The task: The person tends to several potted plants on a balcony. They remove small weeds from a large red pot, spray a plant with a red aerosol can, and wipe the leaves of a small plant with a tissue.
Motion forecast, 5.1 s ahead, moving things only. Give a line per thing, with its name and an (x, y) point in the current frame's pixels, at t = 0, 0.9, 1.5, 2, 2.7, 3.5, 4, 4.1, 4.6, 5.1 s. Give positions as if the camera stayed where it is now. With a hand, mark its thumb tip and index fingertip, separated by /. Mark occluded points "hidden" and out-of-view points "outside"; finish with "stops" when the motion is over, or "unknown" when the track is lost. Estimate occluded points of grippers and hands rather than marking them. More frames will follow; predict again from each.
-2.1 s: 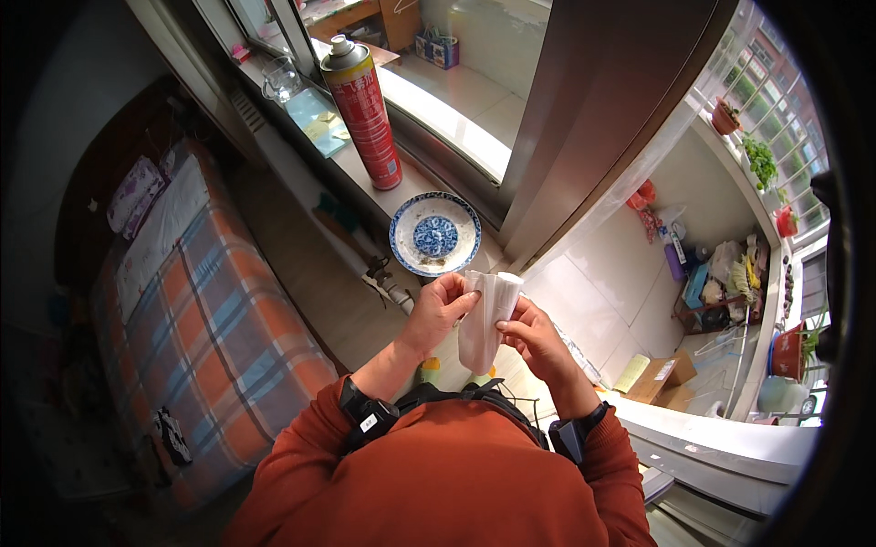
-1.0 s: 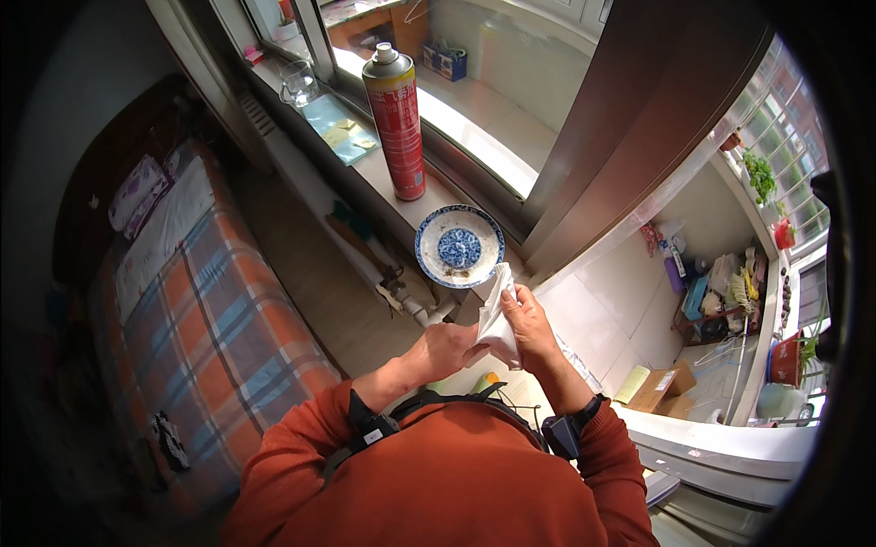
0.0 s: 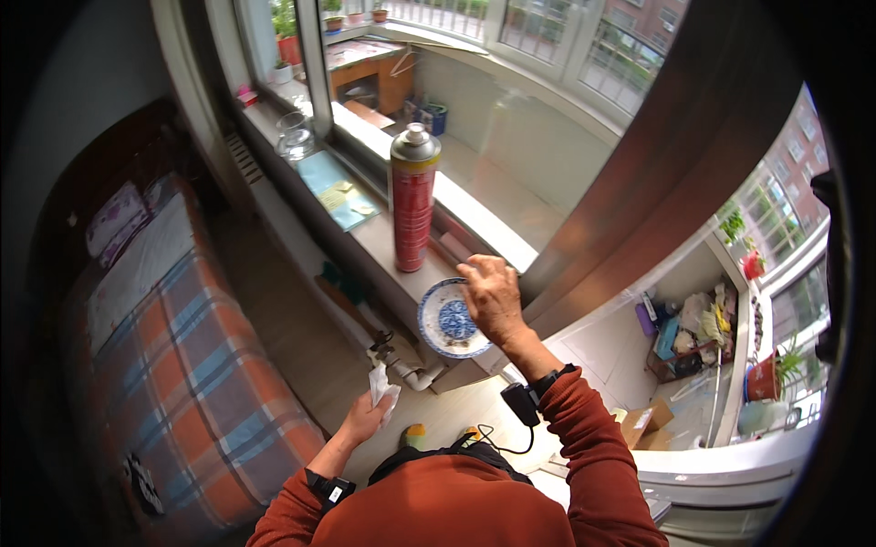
white tissue sheet: (382, 387) (615, 367) (685, 283) (675, 167) (687, 98) (695, 80) (705, 107) (703, 80) (683, 159) (721, 149)
left hand: (389, 396)/(391, 397) (618, 368)/(615, 361) (687, 277)/(683, 277) (672, 162)/(671, 162) (683, 103)/(686, 96) (702, 110)/(699, 89) (702, 129)/(702, 113) (708, 106)/(705, 87) (674, 163)/(681, 159) (712, 167)/(719, 154)
right hand: (465, 287)/(465, 269) (625, 375)/(622, 358) (696, 291)/(694, 290) (722, 306)/(720, 307) (725, 269)/(724, 271) (718, 254)/(716, 256) (719, 266)/(716, 267) (720, 266)/(717, 267) (717, 262)/(715, 263) (711, 275)/(709, 276)

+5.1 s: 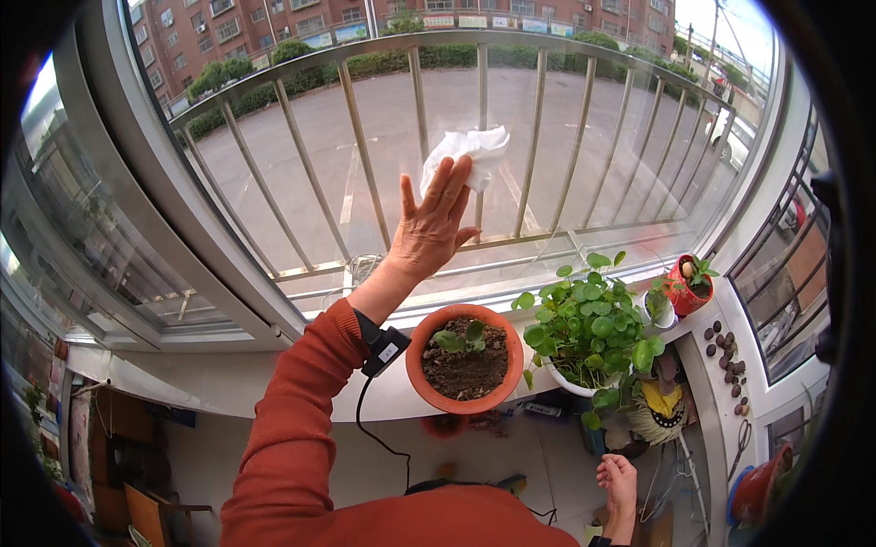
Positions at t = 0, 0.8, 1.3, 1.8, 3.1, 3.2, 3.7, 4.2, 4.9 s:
white tissue sheet: (464, 156) (590, 118) (595, 127) (631, 139) (677, 247) (675, 248) (658, 244) (702, 173) (690, 368)
left hand: (476, 235)/(468, 181) (594, 187)/(590, 142) (602, 198)/(599, 151) (628, 201)/(634, 161) (665, 255)/(666, 255) (664, 254)/(660, 256) (648, 249)/(644, 252) (684, 189)/(695, 179) (696, 372)/(691, 366)
right hand: (607, 458)/(604, 457) (671, 454)/(666, 450) (661, 435)/(657, 435) (674, 431)/(670, 430) (675, 448)/(671, 448) (676, 448)/(672, 448) (680, 441)/(676, 441) (685, 429)/(680, 428) (688, 397)/(681, 382)

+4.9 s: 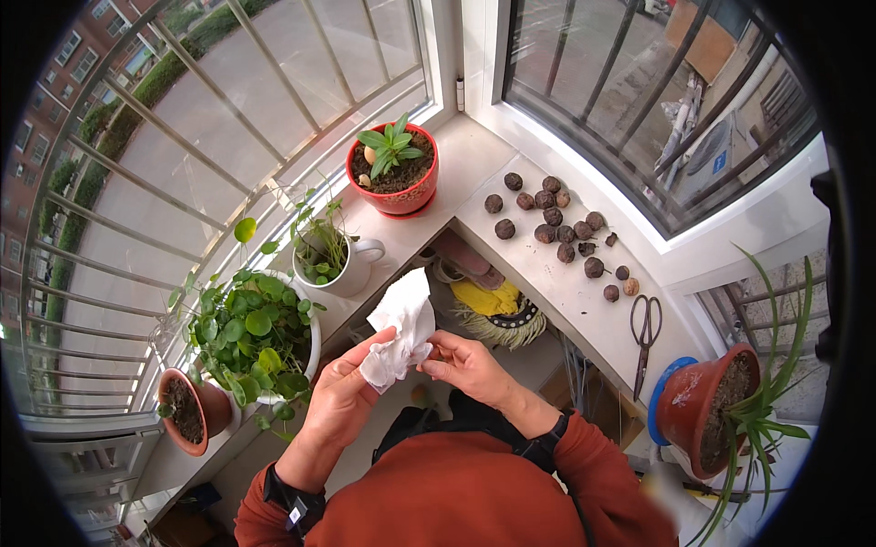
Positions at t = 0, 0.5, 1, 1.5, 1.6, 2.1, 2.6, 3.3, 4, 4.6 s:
white tissue sheet: (400, 328) (376, 369) (483, 195) (474, 137) (454, 144) (493, 159) (523, 122) (405, 145) (403, 212) (407, 252)
small red pot with succulent: (394, 171) (394, 171) (394, 171) (394, 171) (394, 171) (394, 166) (431, 151) (446, 149) stops
left hand: (376, 358)/(394, 330) (351, 399)/(376, 373) (360, 365)/(385, 339) (417, 248)/(403, 251) (411, 228)/(395, 239) (402, 203)/(379, 213) (445, 186)/(411, 187) (454, 227)/(440, 222) (396, 274)/(384, 254) (388, 299)/(382, 283)
right hand: (426, 365)/(412, 341) (381, 391)/(378, 368) (490, 215)/(486, 202) (476, 144)/(475, 141) (456, 159)/(461, 160) (506, 167)/(498, 159) (533, 141)/(525, 122) (428, 161)/(416, 151) (430, 215)/(413, 209) (420, 263)/(404, 242)

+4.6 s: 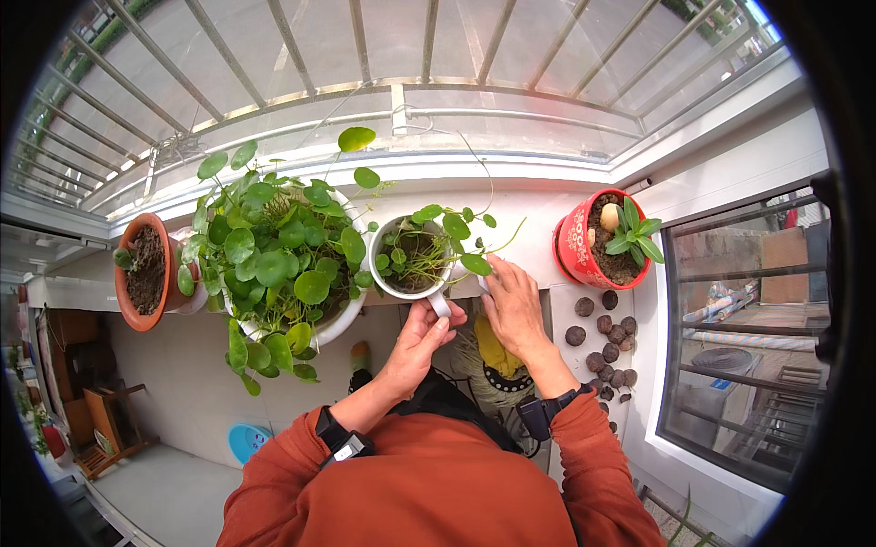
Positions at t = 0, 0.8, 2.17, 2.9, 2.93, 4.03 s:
white tissue sheet: (485, 278) (499, 276) (628, 192) (507, 206) (502, 215) (510, 173)
white mug with plant: (412, 258) (424, 274) (418, 293) (417, 288) stops
left hand: (445, 320)/(446, 295) (406, 332)/(415, 335) (391, 347)/(399, 350) (388, 341)/(396, 344) (388, 341)/(396, 344) (381, 335)/(388, 339)
right hand: (487, 297)/(489, 267) (514, 287)/(514, 262) (619, 226)/(620, 205) (520, 226)/(515, 210) (521, 229)/(514, 215) (493, 193)/(505, 172)

